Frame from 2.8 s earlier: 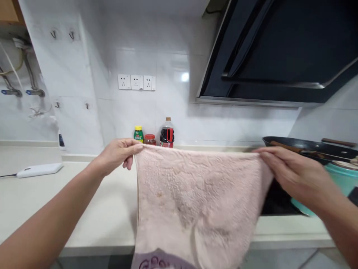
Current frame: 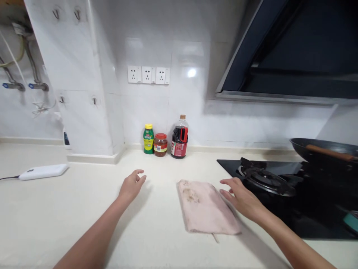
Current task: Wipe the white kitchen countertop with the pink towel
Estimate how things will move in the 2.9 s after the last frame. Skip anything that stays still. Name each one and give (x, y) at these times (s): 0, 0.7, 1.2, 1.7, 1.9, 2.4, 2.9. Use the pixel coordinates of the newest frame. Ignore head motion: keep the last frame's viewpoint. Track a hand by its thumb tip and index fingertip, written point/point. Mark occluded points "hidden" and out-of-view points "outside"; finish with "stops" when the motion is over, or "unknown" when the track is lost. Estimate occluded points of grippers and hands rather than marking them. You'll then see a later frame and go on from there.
pink towel: (208, 208) (168, 205) (216, 175) (261, 237) (236, 204) (176, 233) (242, 215)
left hand: (144, 176)/(144, 174) (153, 178)/(153, 176) (154, 180)/(154, 179) (157, 182)/(157, 180) (156, 180)/(157, 179) (149, 178)/(149, 176) (154, 180)/(154, 179)
right hand: (219, 190)/(217, 184) (154, 211)/(147, 193) (204, 174)/(205, 167) (258, 250)/(249, 220) (218, 195)/(219, 183) (156, 259)/(149, 216) (220, 206)/(225, 195)

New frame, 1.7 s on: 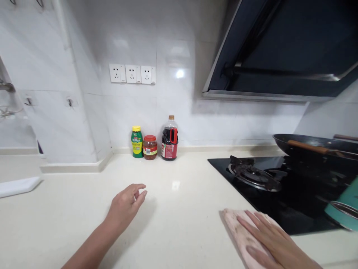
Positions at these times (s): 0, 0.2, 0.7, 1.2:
pink towel: (255, 239) (228, 206) (166, 250) (235, 218)
left hand: (143, 191)/(145, 189) (143, 190)/(144, 187) (135, 187)/(136, 184) (141, 189)/(142, 187)
right hand: (252, 255)/(241, 222) (211, 198)/(211, 185) outside/(135, 234) (213, 211)/(217, 197)

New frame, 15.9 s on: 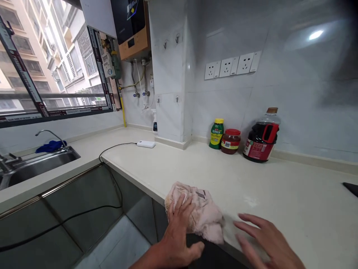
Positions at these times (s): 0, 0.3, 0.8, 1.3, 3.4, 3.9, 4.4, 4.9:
pink towel: (195, 212) (186, 203) (167, 193) outside outside outside outside outside
left hand: (199, 241)/(194, 206) (151, 181)/(153, 174) (157, 165)/(158, 167) (173, 175)/(171, 175) unknown
right hand: (232, 234)/(225, 217) (177, 217)/(169, 192) (160, 197)/(155, 188) outside outside unknown

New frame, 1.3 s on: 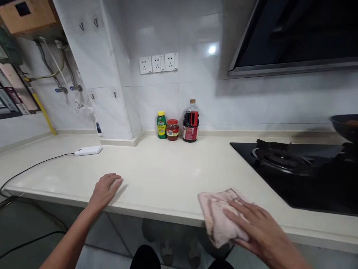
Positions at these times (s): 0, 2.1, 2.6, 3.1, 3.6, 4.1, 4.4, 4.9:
pink towel: (225, 217) (291, 230) (247, 233) (208, 235) (262, 193) (230, 189) (172, 187) (237, 194)
right hand: (235, 234)/(226, 212) (297, 238)/(299, 231) unknown

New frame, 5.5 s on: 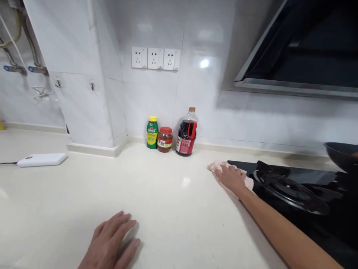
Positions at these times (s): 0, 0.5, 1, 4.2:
pink towel: (229, 176) (164, 183) (208, 204) (178, 183)
left hand: (135, 243)/(138, 225) (131, 239)/(133, 223) (131, 242)/(133, 226) (196, 191)/(183, 175)
right hand: (219, 171)/(222, 166) (153, 190)/(152, 179) (219, 222)/(211, 205) unknown

